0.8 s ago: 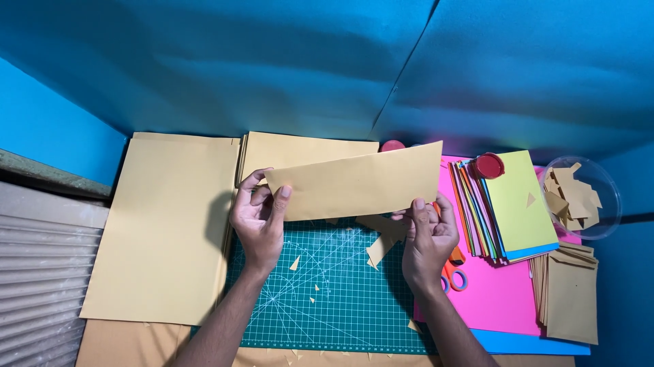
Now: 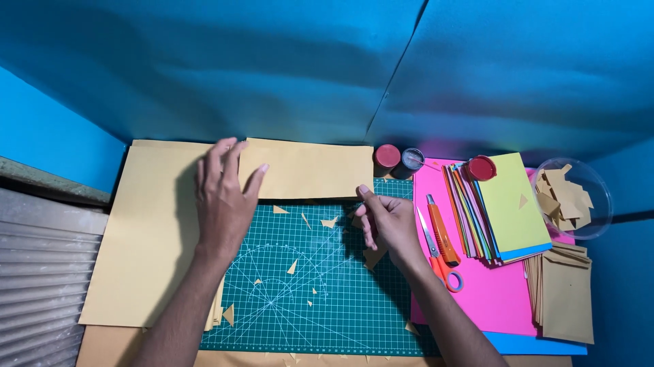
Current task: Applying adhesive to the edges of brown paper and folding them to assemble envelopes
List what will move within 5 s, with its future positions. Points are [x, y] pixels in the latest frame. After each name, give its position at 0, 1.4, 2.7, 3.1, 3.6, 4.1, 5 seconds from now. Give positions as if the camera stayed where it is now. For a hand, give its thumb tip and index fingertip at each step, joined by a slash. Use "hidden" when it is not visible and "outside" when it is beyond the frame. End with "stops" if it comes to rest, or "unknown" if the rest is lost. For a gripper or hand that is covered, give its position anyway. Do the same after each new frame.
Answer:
left hand: [263, 166]/[244, 144] [285, 182]/[271, 155] [232, 198]/[233, 182] [234, 198]/[233, 191] [230, 190]/[235, 186] [231, 197]/[233, 186] [228, 199]/[226, 170]
right hand: [361, 188]/[353, 216] [327, 188]/[331, 165] [359, 191]/[366, 175] [362, 188]/[369, 174] stops

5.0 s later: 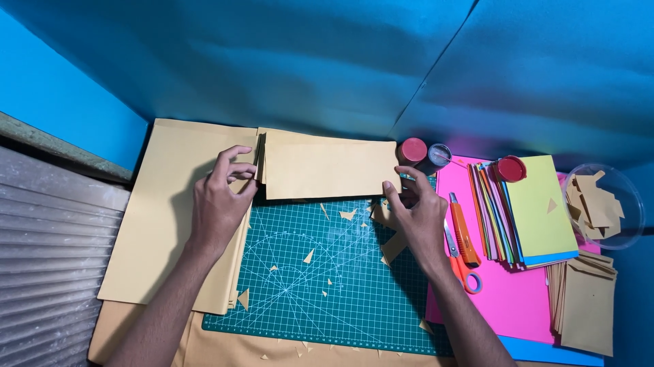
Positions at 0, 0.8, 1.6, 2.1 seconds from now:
brown paper envelope: [332, 169] [333, 173] [327, 161] [327, 157]
left hand: [249, 183]/[250, 154] [251, 166]/[252, 150] [261, 190]/[254, 151] [285, 190]/[282, 138]
right hand: [386, 182]/[398, 167] [389, 180]/[397, 175] [384, 177]/[398, 175] [351, 202]/[339, 179]

